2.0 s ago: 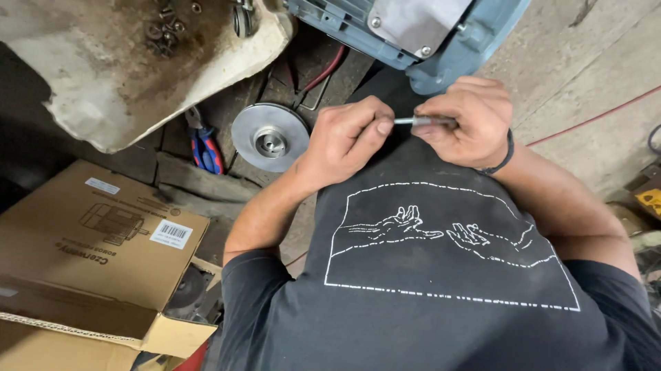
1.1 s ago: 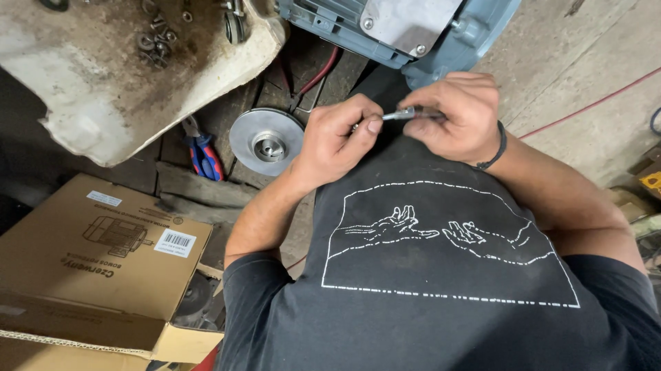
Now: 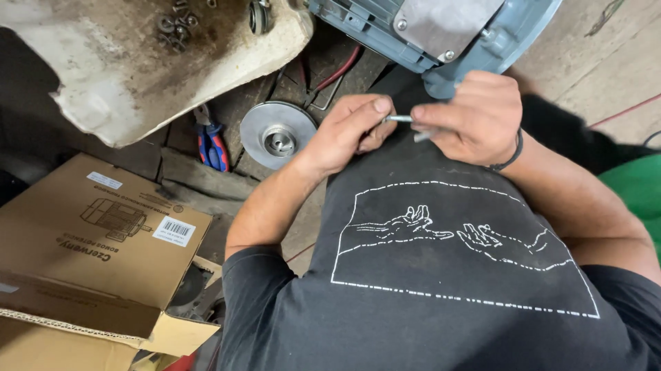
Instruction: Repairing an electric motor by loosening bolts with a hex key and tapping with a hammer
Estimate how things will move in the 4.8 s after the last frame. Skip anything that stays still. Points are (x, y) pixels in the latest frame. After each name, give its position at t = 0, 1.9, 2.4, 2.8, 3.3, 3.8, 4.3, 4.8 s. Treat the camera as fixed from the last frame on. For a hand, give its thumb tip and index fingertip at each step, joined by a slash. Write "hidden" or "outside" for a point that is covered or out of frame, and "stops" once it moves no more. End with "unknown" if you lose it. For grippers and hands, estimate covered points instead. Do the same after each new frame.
L-shaped steel hex key: (426, 134) (436, 126) (452, 126) (494, 115) (549, 12) outside outside outside
silver bolt: (399, 118) (406, 115) (418, 113) (469, 111) (527, 21) outside hidden hidden
right hand: (416, 129)/(414, 114) (417, 128)/(423, 110) (427, 120)/(439, 106) (462, 120)/(466, 103) (539, 26)/(535, 25) outside outside outside

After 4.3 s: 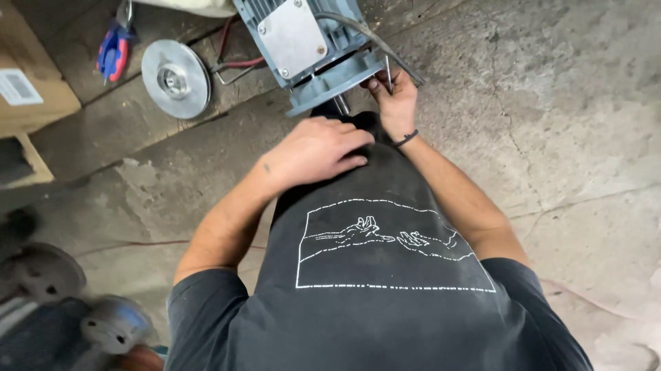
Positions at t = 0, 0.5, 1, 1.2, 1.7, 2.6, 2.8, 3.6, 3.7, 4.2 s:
L-shaped steel hex key: (388, 74) (377, 92) (384, 78) (386, 78) hidden hidden (380, 107) (379, 105) (380, 111) hidden
left hand: (364, 158)/(366, 142) (318, 25)/(331, 7) (374, 18)/(377, 26) (365, 53)/(369, 50) (358, 44)/(360, 35) (393, 86)/(392, 79) (370, 97)/(375, 82) (371, 96)/(370, 98) (370, 100)/(369, 96) (376, 91)/(368, 98)
right hand: (371, 79)/(380, 84) (369, 89)/(368, 101) (366, 76)/(371, 82) (365, 72)/(372, 78) (379, 105)/(378, 90) (379, 97)/(389, 83) (389, 99)/(409, 85) (374, 122)/(385, 112) (390, 114)/(382, 115) (384, 122)/(390, 120)

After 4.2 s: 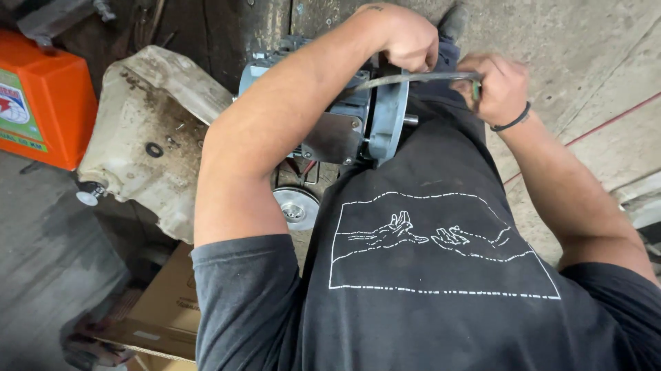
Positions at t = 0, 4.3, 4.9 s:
L-shaped steel hex key: hidden (453, 90) (414, 144)
left hand: (422, 68)/(420, 78) (291, 227)/(298, 215) (404, 136)/(412, 137)
right hand: (458, 84)/(461, 69) (487, 99)/(473, 106) (427, 155)/(433, 153)

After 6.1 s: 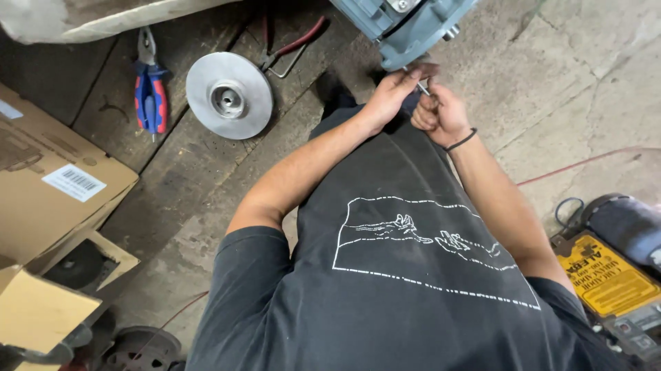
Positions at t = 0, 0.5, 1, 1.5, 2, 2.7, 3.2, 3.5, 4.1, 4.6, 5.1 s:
L-shaped steel hex key: (422, 88) (425, 82) (426, 80) (431, 89) (428, 83) (425, 82) (426, 77) (420, 82) (413, 84) (411, 77) (427, 75)
left hand: (419, 72)/(437, 68) (420, 66)/(440, 69) (421, 64)/(441, 72) (419, 64)/(434, 71) (419, 60)/(430, 66) (415, 58)/(430, 52) (413, 53)/(431, 44) (409, 57)/(420, 54) (406, 52)/(426, 48) (414, 58)/(417, 53) (445, 67)/(448, 66)
right hand: (431, 80)/(435, 109) (430, 89)/(436, 97) (431, 89)/(418, 108) (423, 109)/(436, 80) (449, 69)/(429, 103) (414, 89)/(429, 95) (410, 64)/(431, 60) (405, 80)/(427, 86) (405, 90)/(413, 80) (405, 95)/(419, 105) (439, 103)/(450, 96)

